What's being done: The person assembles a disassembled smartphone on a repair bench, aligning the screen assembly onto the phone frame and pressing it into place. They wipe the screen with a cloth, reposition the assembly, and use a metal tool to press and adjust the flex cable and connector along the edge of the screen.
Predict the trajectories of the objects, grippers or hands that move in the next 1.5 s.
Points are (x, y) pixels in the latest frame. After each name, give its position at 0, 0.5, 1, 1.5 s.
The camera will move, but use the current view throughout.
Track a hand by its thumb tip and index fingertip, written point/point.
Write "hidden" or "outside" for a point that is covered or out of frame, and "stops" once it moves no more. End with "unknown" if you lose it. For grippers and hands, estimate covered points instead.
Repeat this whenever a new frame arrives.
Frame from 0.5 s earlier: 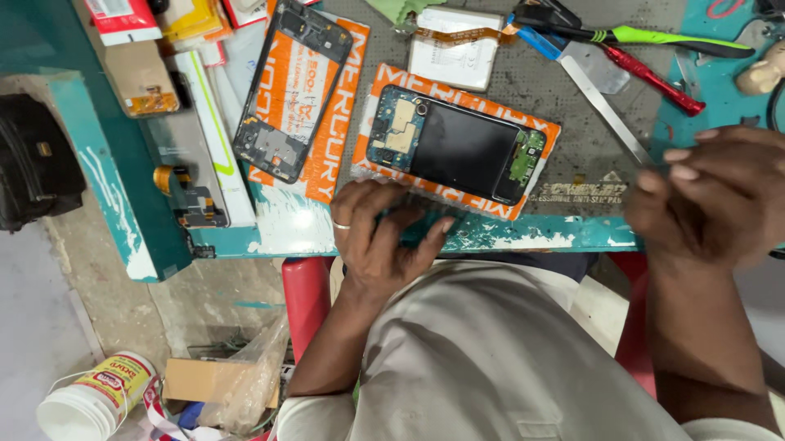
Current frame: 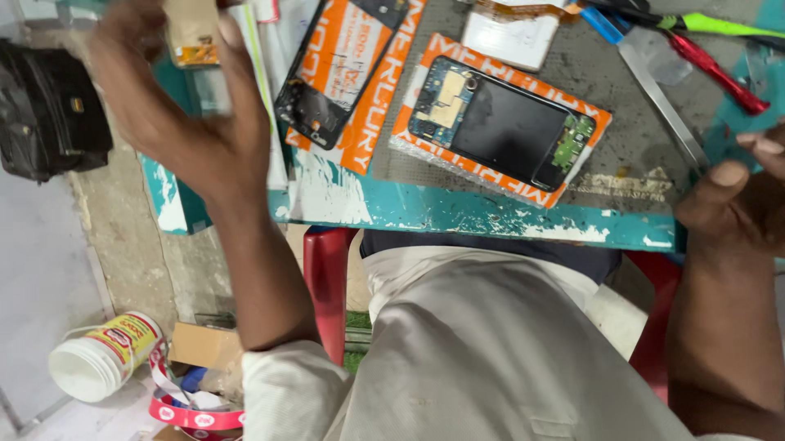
left hand: (232, 38)/(160, 7) (424, 155)/(385, 107) (441, 161)/(409, 113) (441, 166)/(415, 121)
right hand: (723, 152)/(757, 133) (577, 207)/(644, 166) (519, 217)/(594, 165) (553, 183)/(567, 146)

